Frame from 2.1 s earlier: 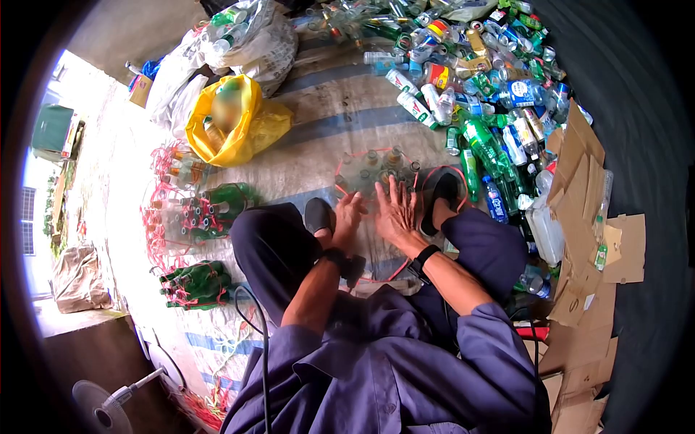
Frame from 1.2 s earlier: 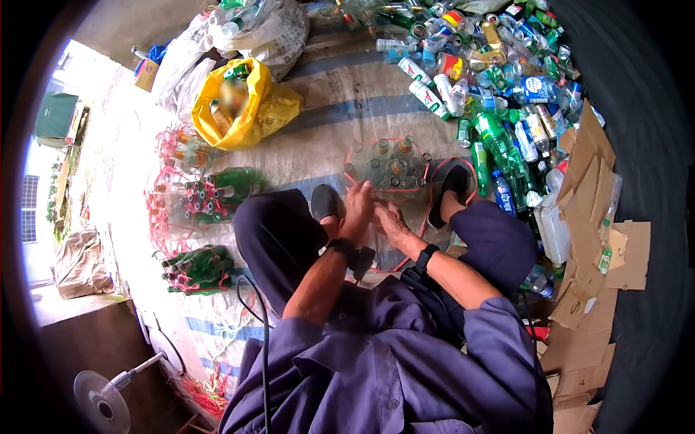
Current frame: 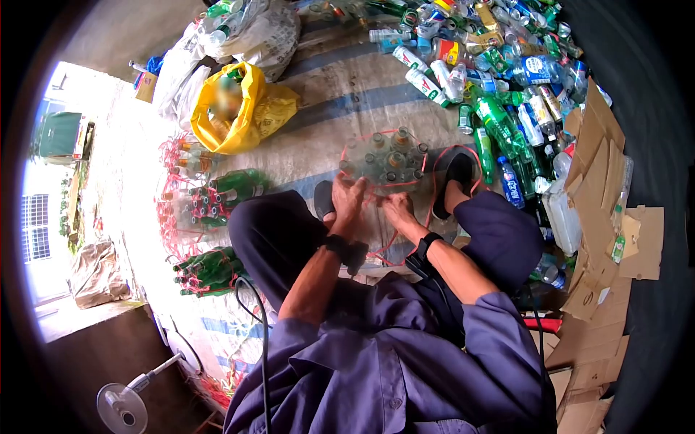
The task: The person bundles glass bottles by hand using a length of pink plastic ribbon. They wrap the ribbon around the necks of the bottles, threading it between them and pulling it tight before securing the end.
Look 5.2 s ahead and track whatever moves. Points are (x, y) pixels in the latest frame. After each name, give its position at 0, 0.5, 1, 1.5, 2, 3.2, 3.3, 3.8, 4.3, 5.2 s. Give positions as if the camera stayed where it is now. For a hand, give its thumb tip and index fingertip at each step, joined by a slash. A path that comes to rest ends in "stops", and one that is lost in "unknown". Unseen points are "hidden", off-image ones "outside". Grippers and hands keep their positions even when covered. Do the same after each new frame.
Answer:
bundle of clear glass bottles: (383, 161) (393, 156) (391, 156) (391, 155) (389, 152) (391, 155) (390, 156) (394, 151) (391, 150) (391, 145)
pink plastic ribbon: (377, 196) (377, 200) (376, 199) (381, 193) (388, 173) (401, 194) (400, 194) (400, 185) (407, 188) (401, 182)
left hand: (363, 175)/(347, 170) (371, 144)/(359, 133) (373, 142)/(367, 139) (371, 142)/(365, 139) (369, 141)/(365, 139) (372, 142)/(365, 138) (371, 143)/(365, 137) (378, 154)/(375, 140) (403, 185)/(411, 168) (400, 174)/(408, 158)
right hand: (382, 201)/(379, 205) (380, 201)/(385, 206) (380, 200)/(384, 204) (383, 194)/(388, 200) (391, 172)/(395, 173) (403, 185)/(402, 190) (403, 186)/(398, 190) (399, 181)/(398, 190) (398, 176)/(398, 181) (396, 183)/(398, 195)

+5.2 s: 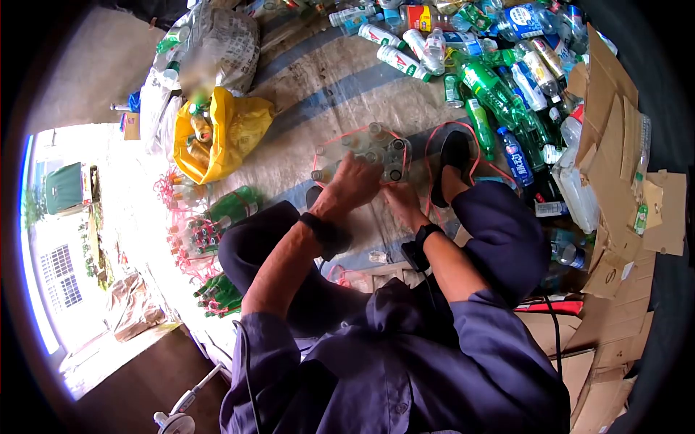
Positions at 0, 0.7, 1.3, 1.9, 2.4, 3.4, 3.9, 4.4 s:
bundle of clear glass bottles: (359, 150) (366, 157) (366, 157) (364, 158) (373, 160) (359, 164) stops
pink plastic ribbon: (382, 184) (375, 182) (379, 180) (393, 186) (392, 192) (394, 197) (391, 198) (388, 197)
left hand: (376, 179)/(382, 160) (336, 159)/(339, 158) (333, 153)/(339, 152) (368, 186)/(365, 165) (379, 183)/(371, 170) (381, 197)/(379, 188) (391, 202)/(392, 200) (392, 206)/(388, 201)
right hand: (380, 184)/(385, 195) (383, 188)/(387, 190) (391, 182)/(391, 190) (401, 189)/(402, 192) (404, 196)/(408, 192) (404, 199)/(409, 204) (398, 211)/(399, 208) (394, 198)/(393, 208)

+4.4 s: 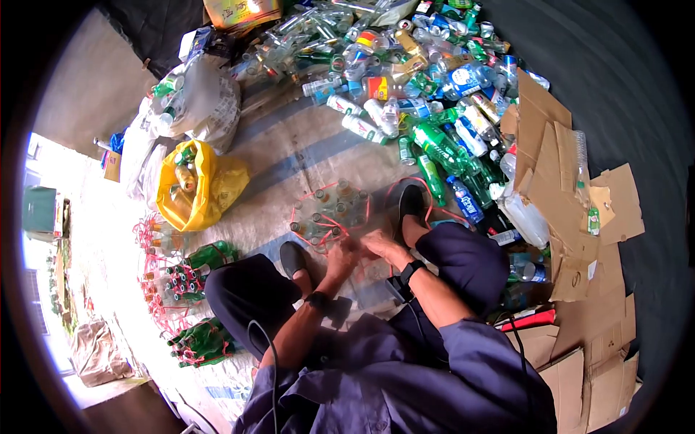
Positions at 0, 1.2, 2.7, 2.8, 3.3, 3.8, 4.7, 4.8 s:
pink plastic ribbon: (356, 240) (352, 232) (360, 231) (358, 230) (360, 212) (367, 211) (374, 214) (373, 214)
left hand: (360, 247)/(356, 244) (340, 230)/(337, 213) (336, 229)/(334, 215) (335, 226)/(333, 217) (336, 225)/(332, 214) (340, 227)/(339, 212) (359, 213)/(360, 204) (360, 212)/(360, 204)
right hand: (362, 240)/(361, 249) (349, 230)/(353, 237) (360, 229)/(366, 234) (359, 230)/(364, 234) (364, 206)/(370, 208) (368, 203)/(370, 205) (360, 213)/(370, 221) (359, 214)/(371, 222)

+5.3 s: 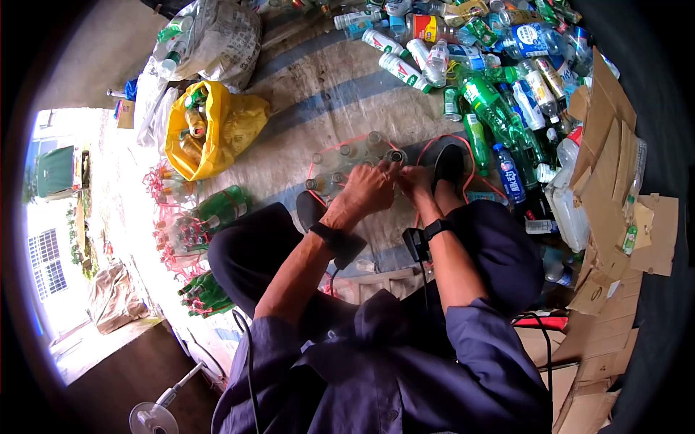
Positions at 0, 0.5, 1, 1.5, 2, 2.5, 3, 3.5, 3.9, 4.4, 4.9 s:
pink plastic ribbon: (400, 174) (393, 178) (387, 177) (392, 176) (394, 180) (394, 181) (393, 180) (407, 183) (412, 185) stops
left hand: (387, 180)/(394, 165) (375, 177)/(378, 173) (356, 175)/(358, 170) (357, 157)/(356, 156) (355, 166)/(357, 161) (358, 195)/(331, 165) (340, 206)/(324, 176) (399, 168)/(372, 132) (394, 166)/(371, 133) (387, 164)/(370, 134) (388, 163)/(369, 133)
right hand: (391, 170)/(398, 177) (394, 166)/(397, 176) (397, 166)/(395, 169) (399, 173)/(396, 173) (402, 177)/(405, 184) (397, 180)/(402, 188) (399, 179)/(403, 191) (406, 177)/(408, 185) (408, 182)/(412, 188) (415, 185)/(420, 193) (414, 182)/(422, 189)

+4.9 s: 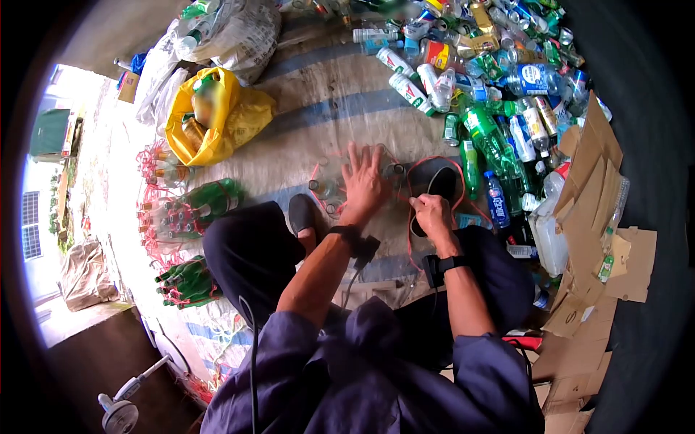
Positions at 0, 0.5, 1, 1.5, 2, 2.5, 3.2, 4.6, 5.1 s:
pink plastic ribbon: (412, 201) (408, 197) (408, 195) (400, 170) (396, 159) (399, 157) (400, 162) (397, 203) (397, 218)
left hand: (392, 175)/(379, 144) (392, 176)/(377, 145) (393, 176)/(376, 145) (389, 177)/(378, 145) (385, 176)/(379, 146) (384, 176)/(380, 145) (371, 185)/(358, 150) (320, 184)/(320, 176) (330, 187)/(327, 166)
right hand: (414, 196)/(420, 203) (413, 192)/(420, 199) (410, 193)/(419, 199) (405, 165)/(410, 167) (396, 150)/(404, 152) (399, 150)/(404, 156) (395, 155)/(397, 162) (396, 198)/(403, 199) (399, 215)/(399, 222)

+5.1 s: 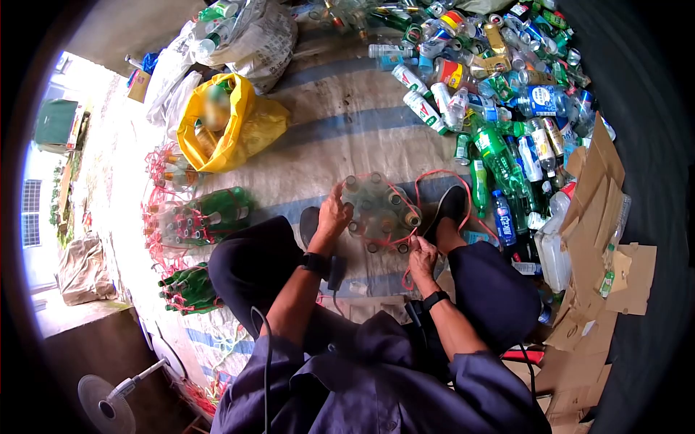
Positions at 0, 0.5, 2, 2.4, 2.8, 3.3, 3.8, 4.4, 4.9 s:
pink plastic ribbon: (412, 235) (414, 231) (415, 227) (414, 230) (415, 231) (412, 231) (417, 230) (418, 231) (426, 233)
left hand: (347, 203)/(344, 181) (377, 217)/(382, 204) (402, 233)/(409, 224) (410, 233)/(418, 210) (395, 223)/(400, 216) (383, 220)/(383, 216) (388, 211)/(386, 211) (390, 218)/(389, 211) (421, 242)/(426, 224)
right hand: (414, 232)/(413, 239) (417, 229)/(414, 228) (413, 222)/(411, 223) (405, 226)/(410, 226) (410, 221)/(414, 226) (412, 222)/(415, 228) (422, 225)/(422, 230) (419, 229)/(421, 232) (425, 232)/(423, 239)

